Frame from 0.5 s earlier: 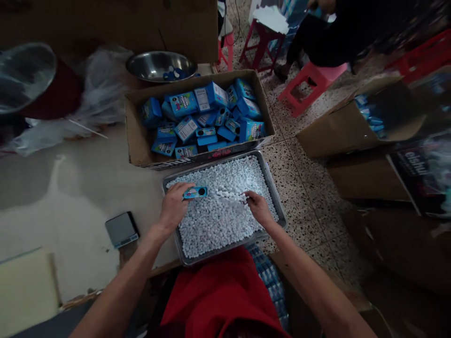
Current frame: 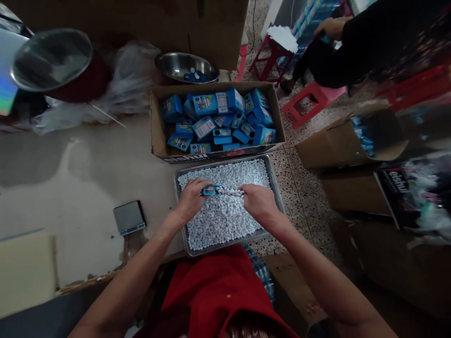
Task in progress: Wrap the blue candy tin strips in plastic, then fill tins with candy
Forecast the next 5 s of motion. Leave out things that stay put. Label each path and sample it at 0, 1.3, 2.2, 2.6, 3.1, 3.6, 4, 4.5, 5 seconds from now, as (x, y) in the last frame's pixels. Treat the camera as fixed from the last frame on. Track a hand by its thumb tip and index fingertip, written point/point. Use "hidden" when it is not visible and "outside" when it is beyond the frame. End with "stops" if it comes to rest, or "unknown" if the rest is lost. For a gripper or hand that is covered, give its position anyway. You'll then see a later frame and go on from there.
narrow metal scoop: (232, 192) (228, 193) (238, 199) (227, 196) (214, 195) (251, 207) (240, 203) (222, 191) (251, 204)
blue candy tin: (209, 191) (205, 190) (200, 189) (201, 193) (197, 195) (194, 194) (194, 193) (194, 193) (136, 180)
left hand: (207, 193)/(214, 185) (200, 193)/(208, 186) (200, 196)/(199, 185) (200, 199)/(203, 189) (199, 201)/(200, 192) (195, 199)/(193, 188) (196, 200)/(193, 189) (197, 200)/(196, 188) (141, 183)/(130, 179)
right hand: (246, 195)/(238, 193) (244, 194)/(236, 192) (248, 201)/(241, 199) (243, 196)/(235, 194) (227, 195)/(225, 196) (261, 208)/(255, 206) (253, 204)/(247, 204) (234, 190)/(228, 190) (263, 208)/(258, 207)

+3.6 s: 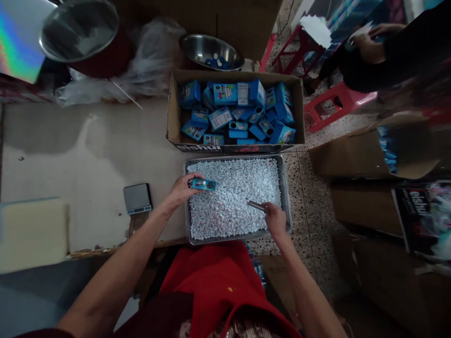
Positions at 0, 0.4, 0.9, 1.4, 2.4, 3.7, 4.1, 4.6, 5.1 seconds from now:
narrow metal scoop: (258, 206) (248, 200) (232, 185) (258, 203) (239, 202) (264, 203) (243, 198) (235, 190) (267, 205)
blue candy tin: (203, 184) (204, 183) (203, 184) (148, 162) (121, 140) stops
blue candy tin: (200, 116) (200, 116) (200, 116) (200, 116) (193, 115) (218, 184) (210, 186) (214, 186) (210, 183)
left hand: (204, 189)/(203, 178) (205, 191)/(202, 179) (206, 190)/(206, 179) (152, 166)/(143, 160) (199, 114)/(193, 107) (216, 189)/(212, 177) (206, 190)/(207, 181) (211, 190)/(213, 182) (209, 190)/(207, 179)
right hand: (268, 209)/(262, 206) (261, 203)/(255, 202) (245, 186)/(238, 185) (271, 209)/(265, 207) (251, 205)/(246, 203) (273, 207)/(266, 204) (256, 201)/(250, 199) (253, 194)/(245, 192) (281, 212)/(274, 208)

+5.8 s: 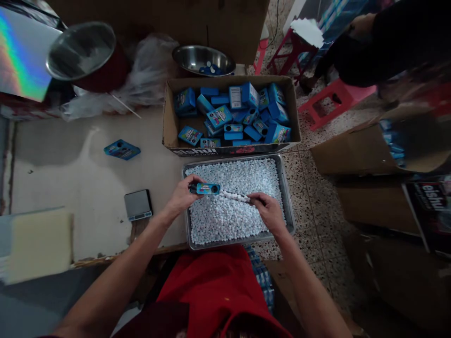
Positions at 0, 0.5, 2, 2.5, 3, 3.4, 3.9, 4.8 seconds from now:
narrow metal scoop: (237, 197) (224, 190) (222, 185) (249, 206) (235, 202) (240, 194) (233, 195) (236, 198)
blue candy tin: (208, 189) (210, 190) (190, 182) (151, 156) (147, 157) stops
blue candy tin: (190, 136) (190, 136) (190, 136) (190, 136) (193, 123) (209, 171) (213, 190) (205, 190)
left hand: (203, 195)/(203, 184) (207, 193)/(207, 184) (182, 187)/(177, 178) (153, 140)/(153, 130) (191, 141)/(190, 116) (203, 177)/(199, 164) (211, 195)/(210, 185) (203, 194)/(207, 187)
right hand: (252, 200)/(247, 198) (240, 195)/(234, 195) (242, 192)/(235, 189) (252, 206)/(250, 206) (249, 206)/(244, 205) (263, 198)/(254, 195) (248, 197)/(241, 196) (249, 200)/(244, 198)

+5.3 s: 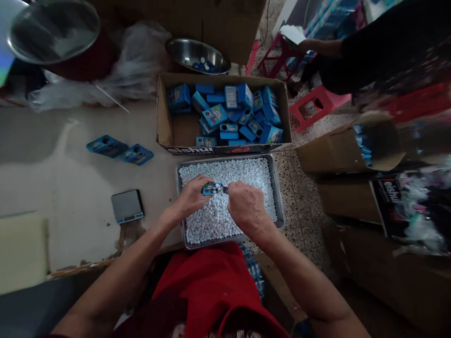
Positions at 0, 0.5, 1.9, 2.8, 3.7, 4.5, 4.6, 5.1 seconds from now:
narrow metal scoop: (223, 189) (259, 191) (252, 204) hidden (240, 204) (220, 197) (218, 198) (222, 192)
blue candy tin: (210, 189) (199, 187) (191, 188) (193, 188) hidden (151, 160) stops
blue candy tin: (215, 115) (215, 115) (215, 115) (215, 115) (216, 115) (194, 181) (195, 182) (212, 183)
left hand: (210, 193)/(215, 184) (202, 193)/(206, 184) (192, 193)/(192, 182) (196, 194)/(197, 184) (219, 120)/(208, 112) (192, 180)/(187, 171) (193, 180)/(188, 173) (207, 181)/(204, 175)
right hand: (237, 194)/(232, 194) (263, 191)/(259, 191) (260, 203)/(255, 203) (206, 187)/(201, 189) (241, 203)/(239, 205) (240, 199)/(233, 199) (237, 200)/(231, 200) (229, 195)/(223, 195)

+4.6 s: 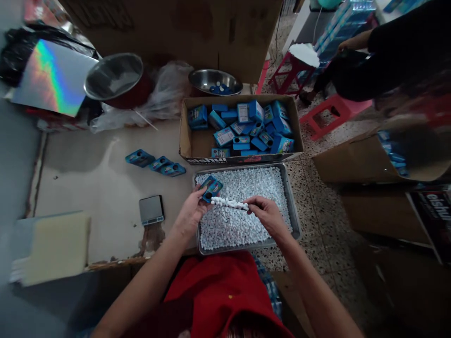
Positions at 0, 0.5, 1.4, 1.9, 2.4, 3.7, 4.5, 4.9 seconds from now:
narrow metal scoop: (231, 204) (235, 199) (253, 211) (247, 200) (239, 196) (238, 197) (245, 207) (238, 199)
blue candy tin: (210, 189) (225, 189) (228, 174) (226, 191) (226, 191) (217, 197) (209, 197) (212, 197)
left hand: (209, 187)/(204, 180) (221, 189)/(218, 183) (232, 179)/(223, 167) (231, 200)/(226, 184) (226, 197)/(224, 189) (217, 200)/(218, 192) (212, 204)/(208, 194) (215, 203)/(214, 194)
right hand: (249, 206)/(243, 206) (242, 201)/(236, 201) (255, 212)/(250, 211) (266, 204)/(258, 202) (253, 198)/(247, 199) (253, 196)/(246, 196) (256, 207)/(253, 207) (254, 199)/(248, 199)

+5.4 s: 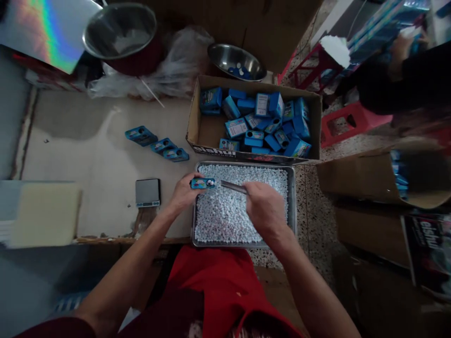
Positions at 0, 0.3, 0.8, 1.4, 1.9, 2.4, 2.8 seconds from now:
narrow metal scoop: (234, 187) (274, 216) (251, 209) (242, 208) (257, 206) (245, 195) (276, 209)
blue candy tin: (203, 183) (177, 176) (172, 143) stops
blue candy tin: (229, 146) (229, 146) (229, 146) (230, 152) (232, 160) (229, 190) (223, 188)
left hand: (204, 189)/(203, 179) (180, 181)/(176, 172) (176, 150)/(161, 144) (229, 151)/(229, 139) (227, 163)/(237, 155) (222, 191)/(232, 188) (219, 190)/(227, 183)
right hand: (249, 191)/(240, 191) (289, 222)/(284, 220) (252, 208)/(250, 208) (254, 212)/(249, 210) (275, 214)/(267, 210) (258, 198)/(251, 197) (290, 215)/(282, 211)

